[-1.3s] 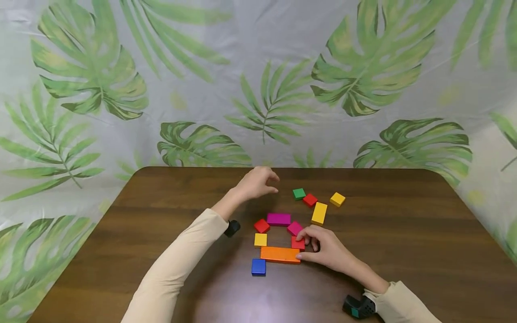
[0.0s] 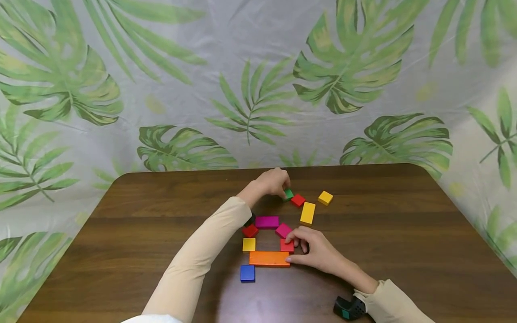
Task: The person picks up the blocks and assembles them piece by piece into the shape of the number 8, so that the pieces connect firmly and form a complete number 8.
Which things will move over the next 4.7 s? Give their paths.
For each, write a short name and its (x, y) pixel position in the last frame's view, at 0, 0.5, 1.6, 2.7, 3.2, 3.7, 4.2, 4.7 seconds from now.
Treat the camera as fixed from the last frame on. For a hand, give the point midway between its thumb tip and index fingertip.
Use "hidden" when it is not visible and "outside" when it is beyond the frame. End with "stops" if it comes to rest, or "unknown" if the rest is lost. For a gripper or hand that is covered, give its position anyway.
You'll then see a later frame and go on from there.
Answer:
green square block: (288, 194) (273, 192) (223, 218) (217, 271) (220, 290) (226, 293) (238, 292) (244, 290)
left hand: (290, 193) (275, 190) (228, 216) (220, 272) (224, 286) (227, 290) (237, 287) (242, 286)

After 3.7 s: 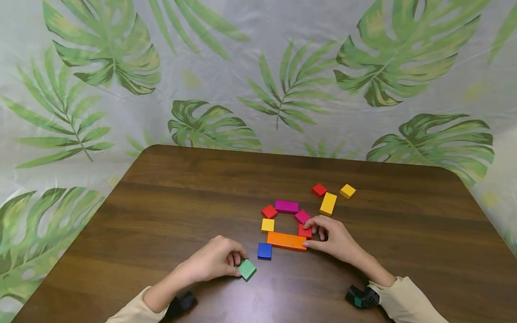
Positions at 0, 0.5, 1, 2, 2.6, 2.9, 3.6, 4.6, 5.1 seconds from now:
green square block: (246, 269) (258, 270) (263, 269) stops
yellow square block: (347, 191) (347, 191) (347, 191) (347, 191) (347, 191) (347, 191) (348, 191) (351, 208) (348, 229)
left hand: (248, 267) (258, 265) (263, 265) (271, 242) (273, 237) stops
right hand: (307, 236) (306, 236) (306, 235) (307, 236) (307, 236) (308, 234) (354, 190) (358, 208) (354, 228)

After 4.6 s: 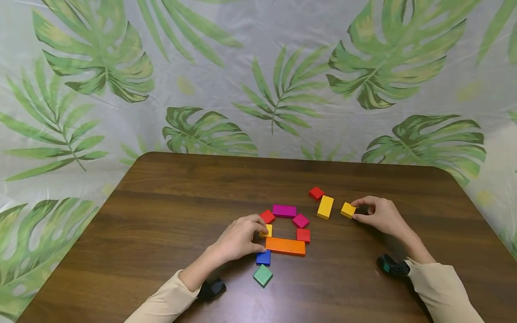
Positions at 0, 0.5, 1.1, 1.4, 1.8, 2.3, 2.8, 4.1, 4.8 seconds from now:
yellow square block: (348, 210) (346, 231) (330, 256) (318, 265) (308, 265) stops
right hand: (355, 210) (351, 230) (335, 254) (324, 262) (316, 264) (312, 262) (313, 258) (320, 192) (318, 201)

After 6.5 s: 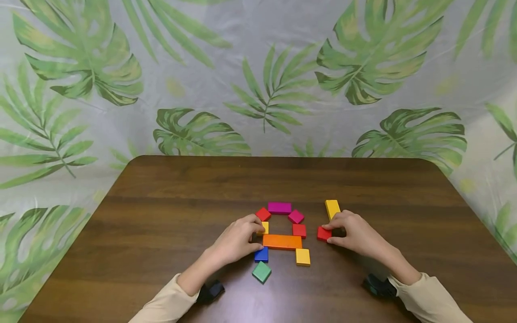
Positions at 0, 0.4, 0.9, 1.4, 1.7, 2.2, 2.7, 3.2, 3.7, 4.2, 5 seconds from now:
red square block: (324, 233) (326, 247) (325, 263) (319, 273) (313, 277) (308, 275) stops
yellow rectangular block: (333, 210) (333, 210) (333, 210) (333, 210) (333, 210) (333, 210) (333, 210) (333, 210) (333, 210) (333, 210) (340, 218)
right hand: (328, 234) (331, 248) (327, 263) (325, 274) (318, 275) (312, 276) (310, 274) (309, 273) (321, 235) (336, 208) (344, 217)

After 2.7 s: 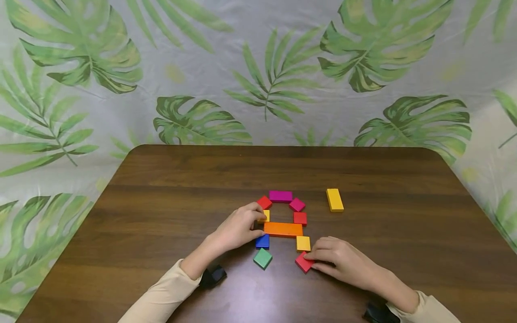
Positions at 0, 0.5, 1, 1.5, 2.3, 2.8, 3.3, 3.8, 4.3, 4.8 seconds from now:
yellow rectangular block: (334, 199) (334, 199) (334, 199) (334, 200) (341, 208) (342, 226) (344, 260) (335, 299) (308, 298) (289, 280)
right hand: (310, 262) (310, 261) (322, 225) (337, 198) (345, 207) (349, 225) (349, 261) (334, 294) (310, 299) (293, 282)

